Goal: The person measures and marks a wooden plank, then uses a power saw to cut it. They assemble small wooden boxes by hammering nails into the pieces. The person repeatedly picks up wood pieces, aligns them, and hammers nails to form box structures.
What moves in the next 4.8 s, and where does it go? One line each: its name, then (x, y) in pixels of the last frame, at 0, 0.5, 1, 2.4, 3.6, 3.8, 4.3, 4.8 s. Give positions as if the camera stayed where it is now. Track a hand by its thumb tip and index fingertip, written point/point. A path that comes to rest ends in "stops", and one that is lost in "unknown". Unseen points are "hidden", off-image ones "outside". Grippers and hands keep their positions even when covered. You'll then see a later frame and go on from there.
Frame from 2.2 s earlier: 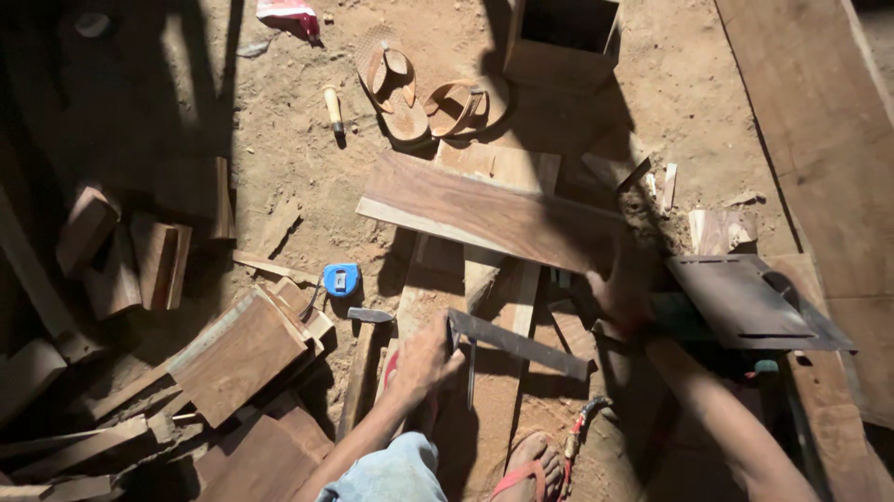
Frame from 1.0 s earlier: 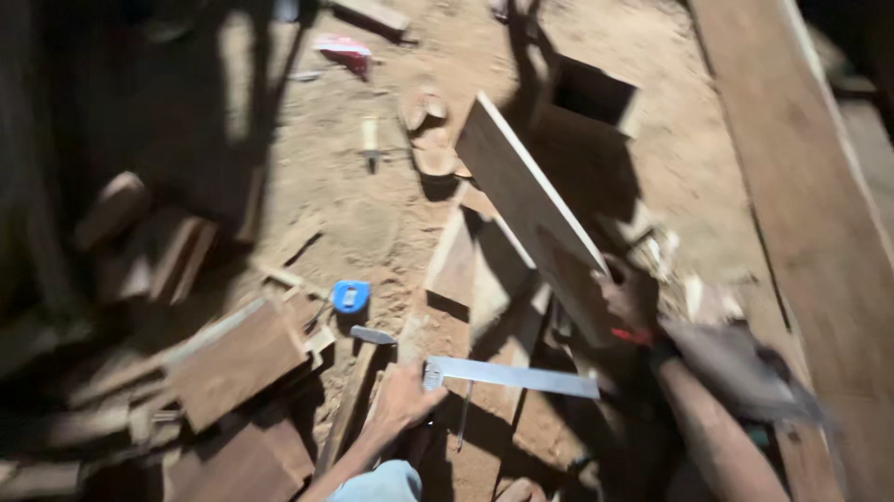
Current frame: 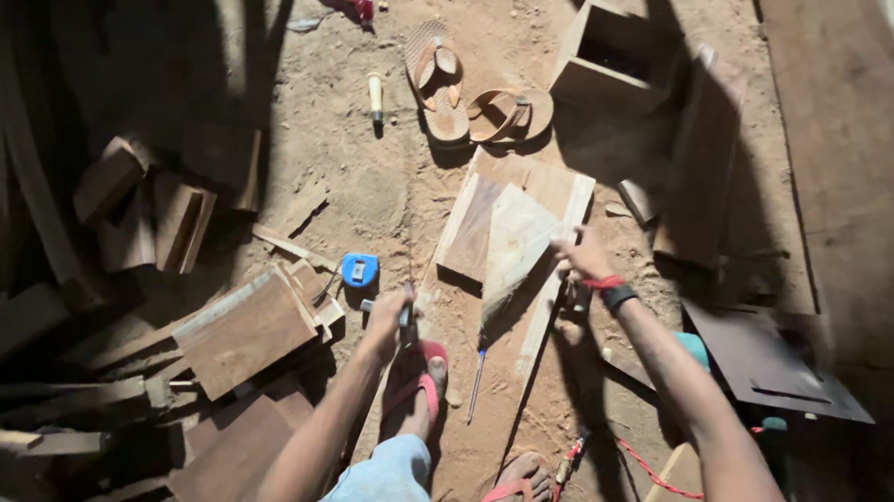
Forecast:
metal try square: (407, 304) (353, 142) (352, 157) stops
pale triangular wood offcut: (513, 244) (509, 237) (510, 238) (667, 235) (659, 223) stops
reddish rectangular wood panel: (240, 453) (240, 453) (240, 453) (240, 453) (248, 456) (243, 457) (244, 456) (254, 433)
reddish-brown rectangular wood panel: hidden hidden hidden hidden (306, 413) (298, 422) (304, 419) (262, 387)
left hand: (410, 291)/(415, 299) (408, 204)/(413, 192) (461, 243)/(433, 216) (230, 323)/(188, 308) (225, 416)/(190, 414) (214, 423)/(204, 419) (217, 431)/(188, 422) (235, 433)/(210, 398)
right hand: (547, 238)/(565, 225) (500, 247)/(541, 222) (502, 249)/(538, 230) (670, 220)/(668, 217) (600, 250)/(626, 223) (608, 249)/(624, 223) (571, 250)/(586, 225) (543, 279)/(551, 249)

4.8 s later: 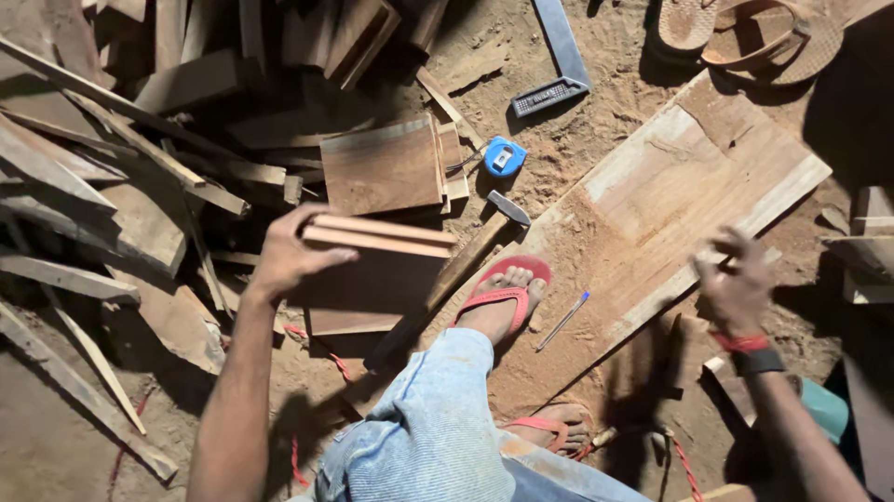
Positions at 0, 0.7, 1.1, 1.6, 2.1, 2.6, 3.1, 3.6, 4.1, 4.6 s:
reddish rectangular wood panel: (374, 265) (667, 197) (674, 219) (686, 246) (690, 254) (707, 250) (799, 293) (762, 276) (848, 339) (808, 351)
reddish-brown rectangular wood panel: (384, 229) (671, 148) (644, 206) stops
square wood panel with wavy grain: (356, 33) (356, 33) (356, 33) (356, 33) (362, 7) outside (523, 38) (607, 31) (621, 53) (876, 230)
left hand: (349, 257)/(339, 217) (617, 226)/(603, 190) (596, 282)/(602, 241) (449, 75)/(441, 55) (392, 71)/(367, 17) (446, 9)/outside (477, 38)/outside (589, 64)/(565, 16) (614, 67)/(590, 47) (830, 214)/(842, 159)
right hand: (697, 257)/(728, 228) (673, 250)/(689, 220) (669, 271)/(690, 250) (713, 284)/(711, 278) (709, 291)/(710, 285) (737, 285)/(744, 274) (830, 331)/(858, 321) (778, 315)/(829, 285) (851, 368)/(874, 339) (784, 370)/(821, 337)

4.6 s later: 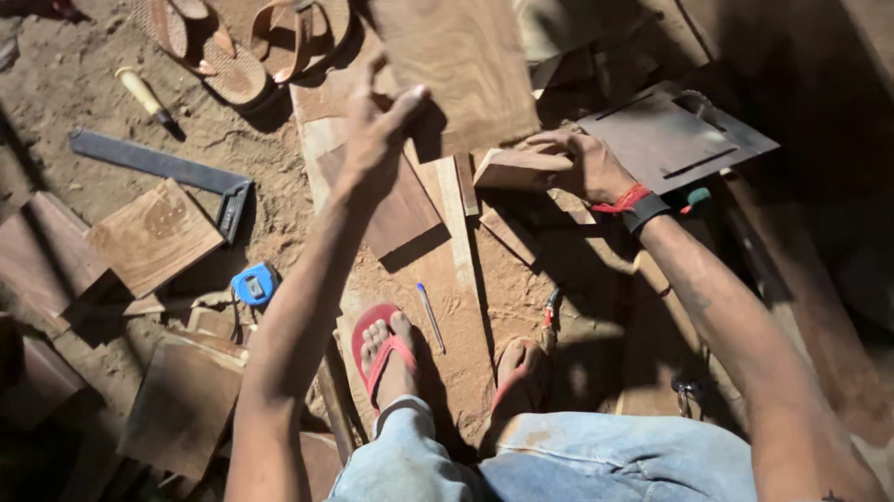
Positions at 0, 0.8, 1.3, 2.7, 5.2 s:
square wood panel with wavy grain: (454, 70) (542, 101) (544, 101) (542, 105) (549, 96)
left hand: (419, 94)/(391, 53) (513, 108)/(501, 74) (518, 107)/(506, 68) (521, 118)/(498, 68) (281, 153)/(275, 139)
right hand: (545, 180)/(533, 141) (563, 158)/(583, 133) (571, 162)/(599, 143) (572, 160)/(595, 161) (571, 110)/(591, 117)

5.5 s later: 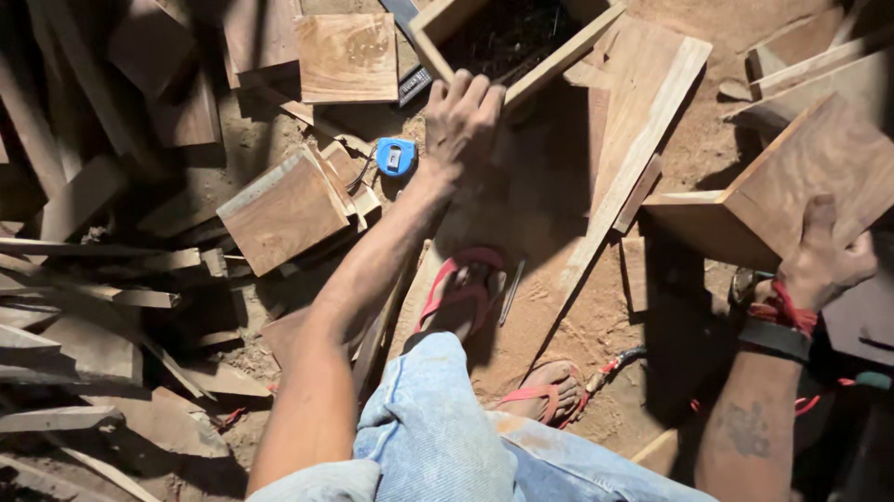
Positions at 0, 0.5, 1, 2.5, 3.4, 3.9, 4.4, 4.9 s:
reddish rectangular wood panel: (698, 227) (701, 225) (698, 225) (713, 238) (710, 263) (692, 240) (698, 243) (705, 243)
square wood panel with wavy grain: (813, 174) (820, 173) (822, 177) (820, 196) (793, 221) (776, 200) (782, 189) (793, 198)
open wooden box of nails: (514, 35) (446, 73) (448, 85) (445, 96) stops
left hand: (499, 103)/(496, 99) (456, 154)/(449, 150) (449, 103)/(464, 92) (820, 196)/(829, 177) (706, 215)/(693, 209) (688, 194)/(682, 199) (690, 191)/(686, 192) (703, 198)/(695, 200)
right hand: (820, 204)/(820, 226) (821, 194)/(823, 207) (823, 193)/(816, 228) (818, 224)/(824, 223) (860, 310)/(861, 311) (748, 302)/(770, 277) (746, 276)/(770, 271) (752, 293)/(790, 281)

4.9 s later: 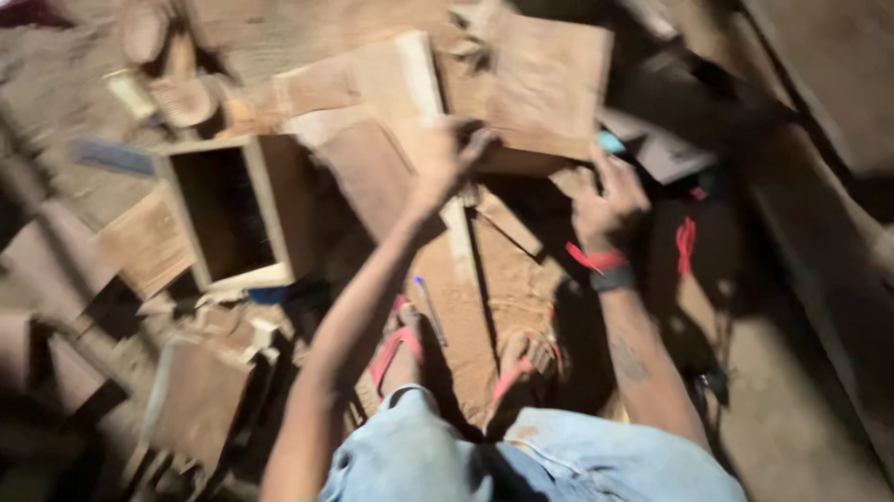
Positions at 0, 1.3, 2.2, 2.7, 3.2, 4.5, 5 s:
reddish rectangular wood panel: (524, 163) (514, 147) (527, 157) (541, 164) (525, 161) (518, 160) (505, 164)
square wood panel with wavy grain: (548, 88) (547, 57) (549, 78) (548, 88) (547, 85) stops
left hand: (493, 134)/(493, 138) (491, 111)/(516, 78) (489, 148)/(512, 119) (503, 161)/(508, 131) (495, 133)/(483, 121) (499, 128)/(490, 118) (494, 134)/(488, 124)
right hand: (586, 173)/(597, 146) (590, 134)/(595, 105) (603, 169)/(606, 149) (598, 171)/(601, 142) (591, 164)/(596, 139) (539, 126)/(535, 109) (509, 128)/(516, 117)

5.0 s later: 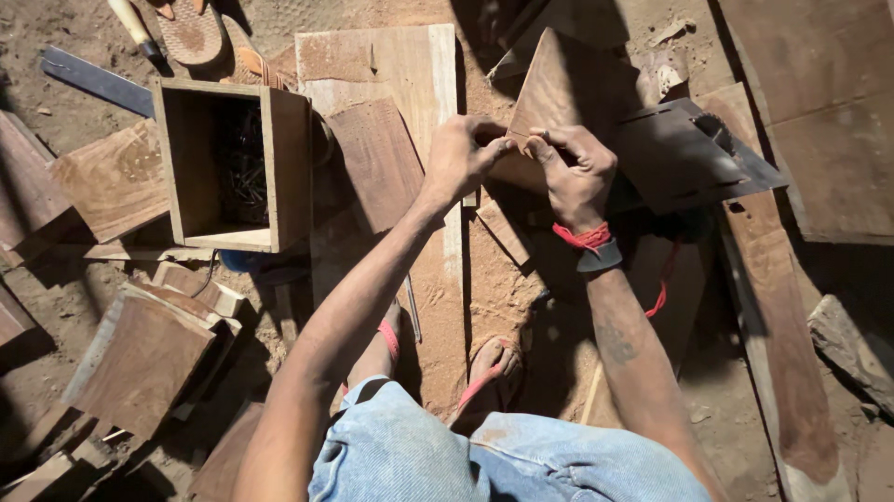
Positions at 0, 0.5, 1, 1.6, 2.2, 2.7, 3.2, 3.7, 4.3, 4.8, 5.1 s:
reddish rectangular wood panel: (517, 173) (517, 173) (509, 166) (509, 169) (508, 176) (504, 175) (505, 174) (504, 170) (522, 172) (503, 176) (489, 171)
square wood panel with wavy grain: (573, 100) (570, 98) (545, 96) (570, 100) (571, 102) (566, 106) (573, 111) (569, 102) (575, 102) (560, 114) (539, 109)
wooden-handled hammer: (286, 314) (286, 314) (286, 314) (292, 340) (454, 189) (542, 162) (439, 176) (384, 253) (413, 313) stops
left hand: (511, 142)/(505, 132) (510, 146)/(502, 134) (342, 260)/(334, 247) (304, 363)/(287, 353) (414, 270)/(412, 210) (457, 260)/(451, 209) (414, 245)/(405, 218) (386, 287)/(378, 291) (502, 157)/(496, 138) (476, 147)/(476, 143) (472, 149)/(471, 148)
right hand: (530, 139)/(539, 130) (530, 141)/(543, 135) (542, 126)/(547, 124) (539, 139)/(550, 136) (532, 150)/(547, 152) (530, 157)/(535, 152) (532, 154)/(541, 154) (540, 150)/(540, 137) (554, 161)/(547, 148) (560, 154)/(581, 124) (561, 121)/(616, 125)

